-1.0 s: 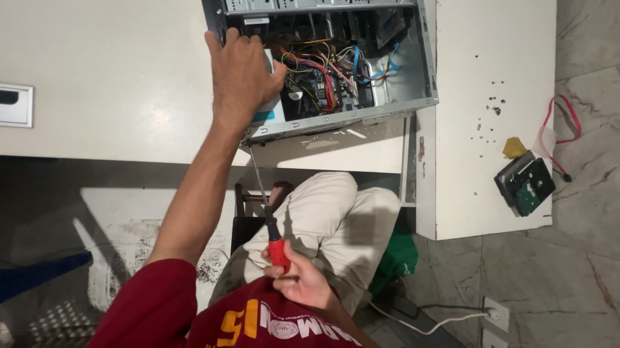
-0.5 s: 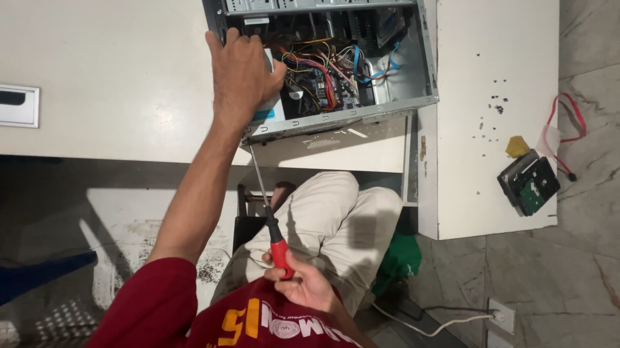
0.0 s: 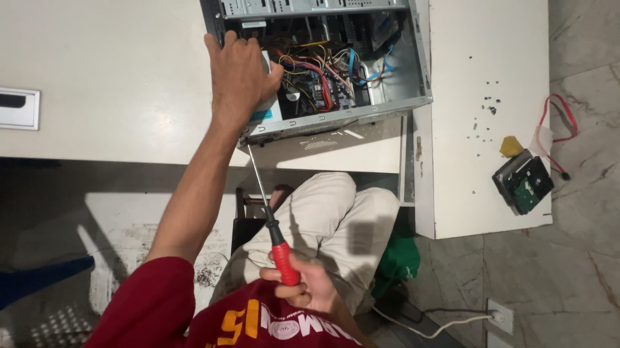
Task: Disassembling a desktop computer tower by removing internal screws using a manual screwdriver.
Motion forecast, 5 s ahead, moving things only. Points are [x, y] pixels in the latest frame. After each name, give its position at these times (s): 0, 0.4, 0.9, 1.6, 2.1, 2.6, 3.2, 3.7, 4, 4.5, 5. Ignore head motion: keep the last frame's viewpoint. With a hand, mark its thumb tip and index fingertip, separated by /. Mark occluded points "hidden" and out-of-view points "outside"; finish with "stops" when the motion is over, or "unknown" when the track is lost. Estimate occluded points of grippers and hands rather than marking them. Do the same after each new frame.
red and black handled screwdriver: [272, 223] [274, 222] [280, 220] [280, 216] [271, 219] [268, 223] [271, 222] [271, 222] [272, 223] [342, 240] [488, 173]
right hand: [291, 256]/[274, 257] [283, 241]/[276, 257] [293, 236]/[280, 236] [291, 238]/[283, 243] [285, 242]/[272, 251] [283, 234]/[272, 255] [283, 235]/[266, 239] [281, 230]/[262, 231] [285, 230]/[268, 232] [338, 253]/[335, 247] [475, 167]/[467, 166]

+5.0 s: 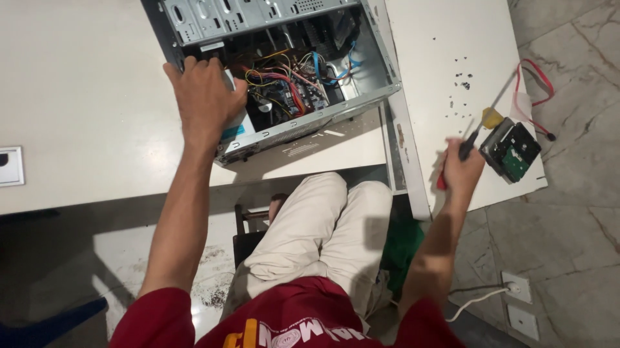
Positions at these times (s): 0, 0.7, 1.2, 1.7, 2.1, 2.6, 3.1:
red and black handled screwdriver: [469, 144] [481, 68] [472, 68] [473, 70] [490, 66] [480, 69] [475, 65]
left hand: [237, 78]/[221, 84] [239, 80]/[222, 72] [238, 79]/[221, 73] [238, 81]/[221, 74] [238, 81]/[221, 71] [240, 76]/[221, 83] [238, 72]/[219, 78]
right hand: [455, 140]/[447, 140] [473, 73]/[474, 69] [466, 75]/[469, 72] [469, 77]/[472, 78] [477, 74]/[479, 72] [468, 77]/[470, 72] [467, 69]/[473, 68]

